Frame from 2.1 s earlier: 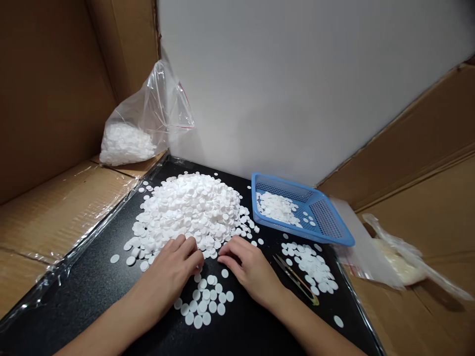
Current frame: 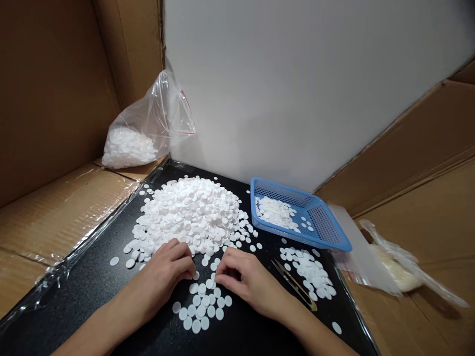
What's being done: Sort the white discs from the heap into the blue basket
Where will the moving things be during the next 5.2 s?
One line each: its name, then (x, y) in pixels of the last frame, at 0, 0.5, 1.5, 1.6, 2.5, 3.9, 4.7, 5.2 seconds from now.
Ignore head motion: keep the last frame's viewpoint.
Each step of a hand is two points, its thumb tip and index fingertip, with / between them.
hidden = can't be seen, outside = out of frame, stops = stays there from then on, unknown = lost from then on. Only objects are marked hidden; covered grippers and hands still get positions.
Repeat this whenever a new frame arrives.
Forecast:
small bunch of white discs: (202, 306) (202, 306) (202, 306) (202, 306) (195, 316) (195, 324) stops
left hand: (188, 264)/(193, 279) (185, 261)/(189, 268) (190, 270)/(195, 276) (190, 269)/(195, 278) (157, 304)/(176, 297) (182, 266)/(186, 277) (192, 264)/(192, 274) (187, 268)/(193, 273)
right hand: (217, 275)/(218, 282) (215, 271)/(215, 274) (226, 261)/(218, 263) (224, 262)/(215, 262) (207, 293)/(187, 297) (204, 275)/(199, 279) (209, 268)/(206, 274) (207, 274)/(209, 274)

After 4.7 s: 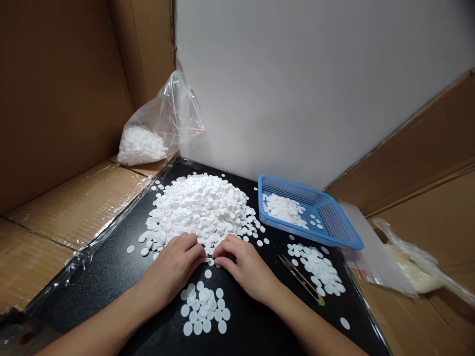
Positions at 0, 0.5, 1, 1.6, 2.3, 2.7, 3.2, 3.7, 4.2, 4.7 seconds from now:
left hand: (201, 254)/(200, 263) (196, 258)/(201, 261) (195, 266)/(193, 273) (172, 265)/(194, 260) (190, 261)/(195, 262) (191, 260)/(192, 260) (196, 265)/(193, 272) (185, 266)/(199, 270) (187, 253)/(200, 256) (195, 259)/(194, 266)
right hand: (217, 259)/(214, 263) (215, 264)/(217, 263) (216, 254)/(214, 260) (219, 254)/(215, 261) (205, 264)/(207, 264) (210, 258)/(212, 265) (218, 266)/(216, 275) (219, 257)/(216, 260) (213, 269)/(211, 275) (213, 254)/(212, 257)

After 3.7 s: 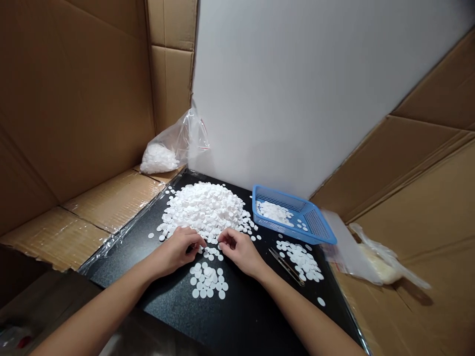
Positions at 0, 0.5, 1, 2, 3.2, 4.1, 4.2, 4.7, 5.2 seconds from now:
left hand: (195, 248)/(205, 251) (197, 238)/(206, 242) (202, 244)/(201, 250) (200, 243)/(201, 247) (196, 253)/(203, 255) (191, 240)/(194, 243) (192, 241)/(193, 245) (201, 234)/(201, 235) (209, 240)/(204, 236)
right hand: (221, 244)/(219, 245) (217, 253)/(215, 257) (216, 243)/(215, 244) (217, 241)/(216, 246) (221, 240)/(218, 243) (208, 243)/(213, 251) (207, 251)/(213, 256) (202, 239)/(203, 240) (203, 240)/(207, 239)

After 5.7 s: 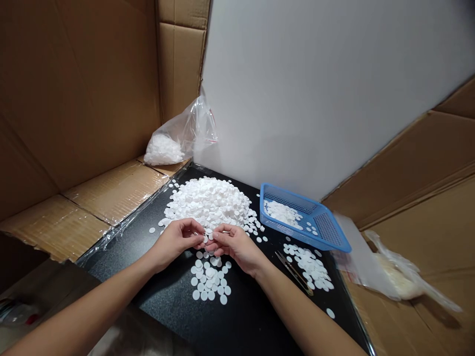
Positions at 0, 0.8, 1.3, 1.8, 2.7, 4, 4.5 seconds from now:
left hand: (209, 240)/(205, 236) (198, 220)/(204, 227) (198, 253)/(213, 244) (186, 251)/(198, 247) (202, 241)/(200, 249) (201, 244)/(203, 249) (203, 236)/(203, 243)
right hand: (210, 233)/(213, 237) (204, 257)/(205, 258) (214, 259)/(212, 263) (211, 250)/(200, 250) (219, 242)/(214, 246) (216, 238)/(214, 239) (212, 247)/(212, 251)

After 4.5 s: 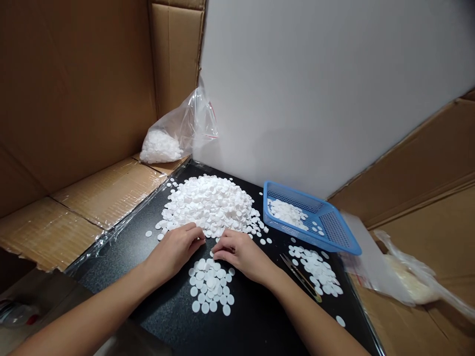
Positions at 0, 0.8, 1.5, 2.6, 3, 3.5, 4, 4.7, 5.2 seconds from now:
left hand: (203, 240)/(203, 247) (203, 246)/(204, 247) (203, 250)/(207, 253) (205, 251)/(208, 259) (207, 243)/(205, 252) (203, 244)/(204, 248) (203, 244)/(205, 253) (207, 249)/(200, 258) (197, 235)/(199, 240)
right hand: (213, 251)/(213, 256) (215, 236)/(216, 243) (216, 249)/(214, 250) (219, 242)/(221, 250) (217, 251)/(219, 256) (219, 242)/(219, 245) (220, 242)/(220, 246) (221, 240)/(218, 246) (218, 249)/(221, 254)

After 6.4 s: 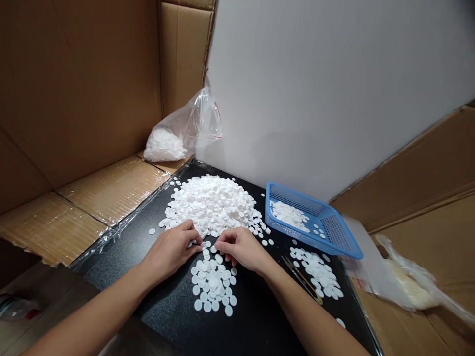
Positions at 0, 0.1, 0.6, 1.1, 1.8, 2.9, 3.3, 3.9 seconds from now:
left hand: (200, 246)/(200, 248) (199, 246)/(200, 248) (200, 246)/(200, 250) (202, 252)/(199, 258) (200, 247)/(193, 260) (194, 230)/(201, 235) (189, 246)/(193, 253) (202, 256)/(201, 261)
right hand: (217, 245)/(218, 252) (217, 245)/(218, 251) (221, 243)/(222, 248) (222, 241)/(224, 246) (219, 244)/(221, 247) (217, 238)/(212, 240) (214, 238)/(211, 244) (215, 243)/(212, 245)

